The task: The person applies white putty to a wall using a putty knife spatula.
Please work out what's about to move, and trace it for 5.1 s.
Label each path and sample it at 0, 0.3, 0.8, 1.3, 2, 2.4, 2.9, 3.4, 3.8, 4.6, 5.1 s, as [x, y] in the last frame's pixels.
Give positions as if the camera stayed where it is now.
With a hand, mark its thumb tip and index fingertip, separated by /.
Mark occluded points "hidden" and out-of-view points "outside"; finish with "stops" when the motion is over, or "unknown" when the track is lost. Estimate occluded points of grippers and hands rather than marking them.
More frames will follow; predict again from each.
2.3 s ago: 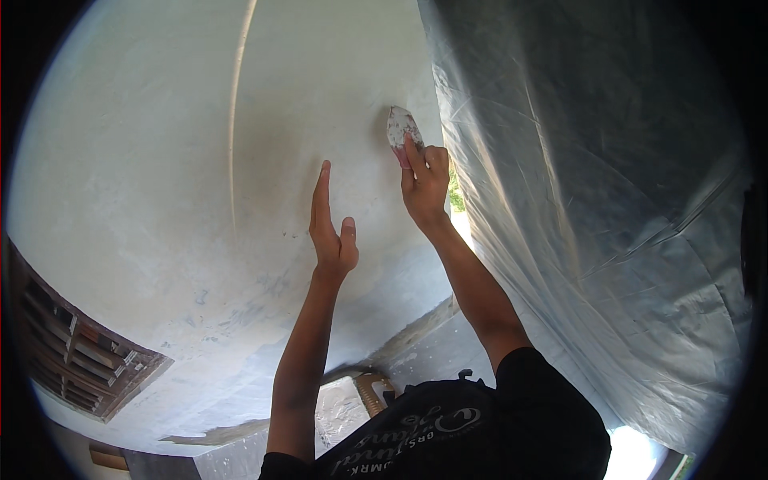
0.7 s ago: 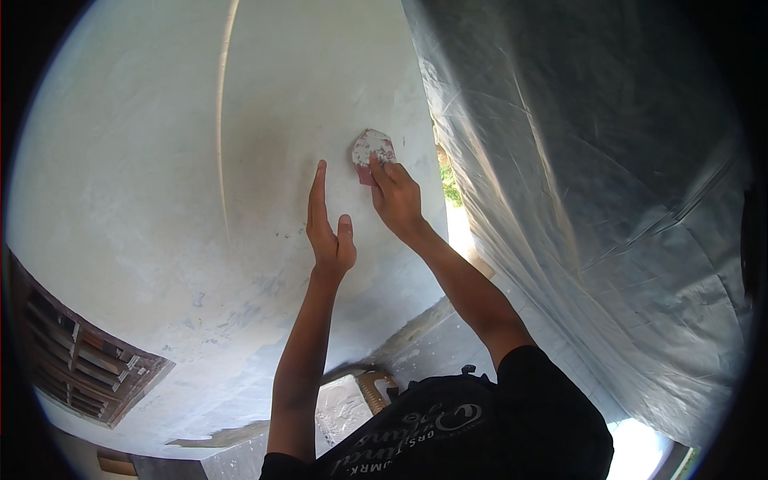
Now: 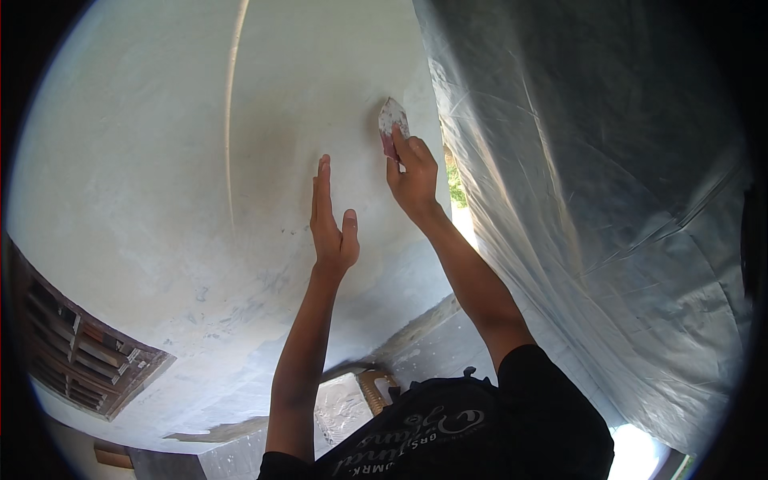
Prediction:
red putty spatula: [392, 124] [380, 142] [376, 116] [381, 96] [368, 110] [402, 135] [367, 107] [355, 164] [355, 125] [366, 134] [374, 110]
left hand: [350, 206]/[325, 161] [352, 204]/[328, 160] [340, 180]/[324, 134] [310, 126]/[324, 78] [316, 111]/[342, 74] [302, 115]/[324, 80] [301, 114]/[330, 78] [302, 108]/[329, 73] [304, 100]/[329, 65] [309, 99]/[336, 63] [317, 97]/[345, 57]
right hand: [393, 156]/[392, 126] [382, 172]/[378, 144] [380, 148]/[375, 118] [386, 132]/[382, 101] [379, 141]/[369, 114] [399, 154]/[397, 152] [370, 141]/[368, 111] [361, 190]/[358, 159] [357, 155]/[350, 128] [361, 165]/[365, 136] [370, 140]/[371, 111]

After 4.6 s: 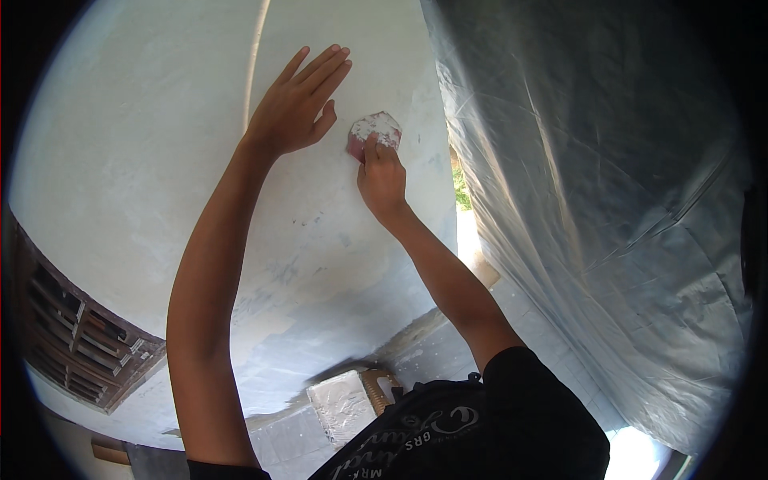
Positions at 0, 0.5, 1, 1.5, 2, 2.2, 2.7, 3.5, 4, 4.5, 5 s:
red putty spatula: [374, 133] [383, 110] [395, 93] [391, 115] [379, 150] [393, 93] [382, 105] [400, 110] [403, 94] [409, 132] [402, 113]
left hand: [323, 97]/[349, 64] [331, 96]/[358, 59] [332, 101]/[355, 66] [330, 104]/[354, 69] [325, 121]/[346, 84] [325, 123]/[342, 86] [313, 127]/[332, 84] unknown
right hand: [369, 163]/[373, 135] [379, 139]/[380, 111] [391, 125]/[396, 95] [381, 150]/[388, 117] [380, 179]/[381, 149] [390, 128]/[393, 98] [380, 143]/[380, 109] [400, 140]/[398, 111] [405, 130]/[402, 99] [409, 152]/[407, 151] [398, 139]/[401, 110]

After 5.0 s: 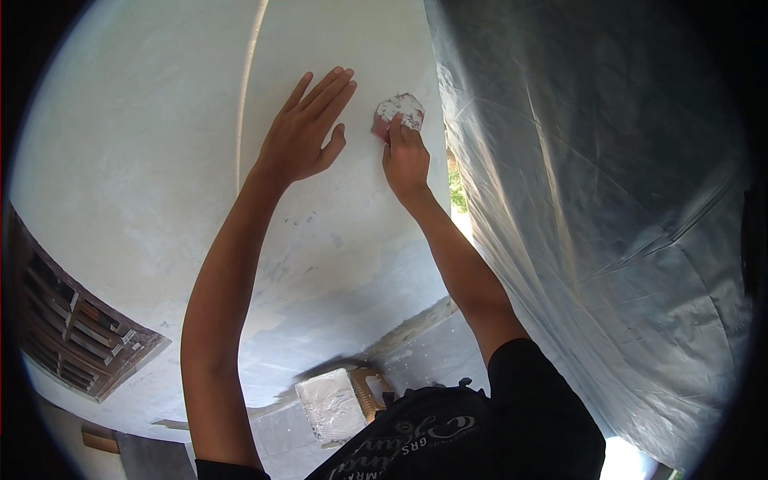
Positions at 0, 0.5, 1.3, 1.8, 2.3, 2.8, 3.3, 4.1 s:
red putty spatula: [397, 116] [398, 102] [391, 129] [406, 100] [392, 210] [349, 323] [328, 398] [334, 409]
right hand: [392, 142]/[396, 113] [391, 138]/[397, 108] [385, 156]/[391, 129] [399, 130]/[409, 102] [395, 221]/[390, 221] [362, 332]/[355, 328] [336, 403]/[332, 399] [335, 414]/[339, 414]

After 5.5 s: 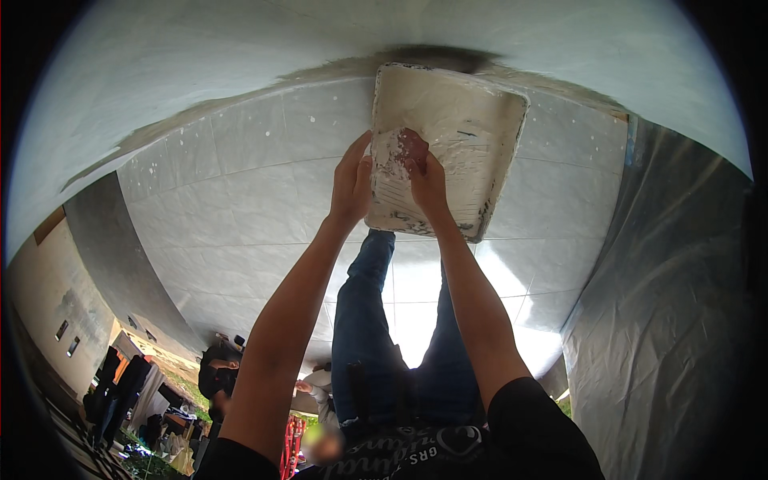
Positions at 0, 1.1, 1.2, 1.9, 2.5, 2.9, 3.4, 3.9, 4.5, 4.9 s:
red putty spatula: [400, 152] [411, 103] [411, 102] [418, 100] [412, 111] [440, 128] [638, 195] hidden hidden hidden
left hand: [365, 158]/[369, 134] [372, 143]/[375, 119] [372, 143]/[375, 119] [372, 142]/[375, 119] [373, 142]/[374, 119] [360, 138]/[364, 105] [635, 289]/[632, 70] unknown
right hand: [404, 161]/[406, 149] [412, 112]/[417, 110] [412, 112]/[417, 108] [421, 110]/[426, 109] [414, 116]/[413, 111] [448, 135]/[438, 126] [643, 227]/[634, 189] unknown

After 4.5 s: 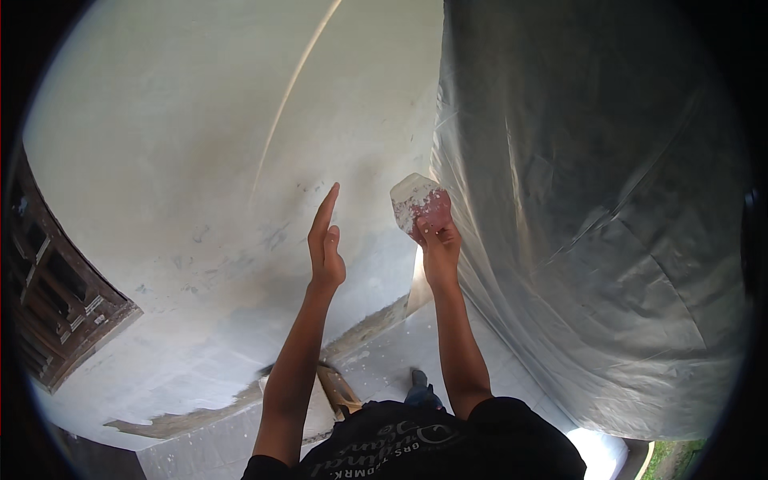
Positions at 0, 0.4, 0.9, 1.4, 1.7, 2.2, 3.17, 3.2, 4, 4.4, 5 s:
red putty spatula: [420, 204] [437, 138] [406, 116] [411, 143] [405, 114] [425, 139] [404, 127] [401, 130] [403, 123] [416, 94] [412, 94]
left hand: [333, 229]/[335, 190] [376, 170]/[370, 136] [372, 145]/[365, 113] [369, 127]/[366, 97] [372, 128]/[371, 98] [373, 116]/[383, 87] [404, 66]/[423, 52] [404, 66]/[422, 51] [399, 61]/[418, 47] [399, 55]/[415, 42] [396, 54]/[416, 41]
right hand: [419, 221]/[422, 208] [436, 152]/[435, 147] [414, 139]/[408, 118] [413, 162]/[412, 143] [409, 142]/[407, 117] [422, 151]/[419, 149] [400, 150]/[406, 127] [401, 151]/[407, 128] [402, 143]/[409, 119] [408, 116]/[418, 96] [408, 116]/[416, 95]

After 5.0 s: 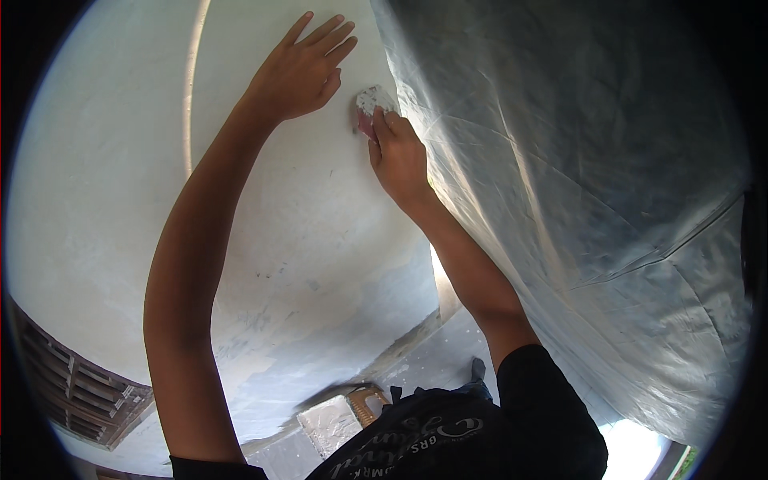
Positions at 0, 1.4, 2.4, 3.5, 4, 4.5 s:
red putty spatula: [372, 109] [343, 195] [373, 135] [380, 195] [391, 128] [386, 165]
left hand: [328, 65]/[350, 38] [332, 76]/[349, 51] [335, 88]/[351, 53] [337, 87]/[353, 52] [355, 85]/[371, 50] [356, 84]/[373, 50]
right hand: [375, 141]/[377, 110] [353, 221]/[348, 191] [372, 171]/[375, 138] [376, 222]/[373, 207] [390, 158]/[394, 132] [377, 199]/[384, 166]

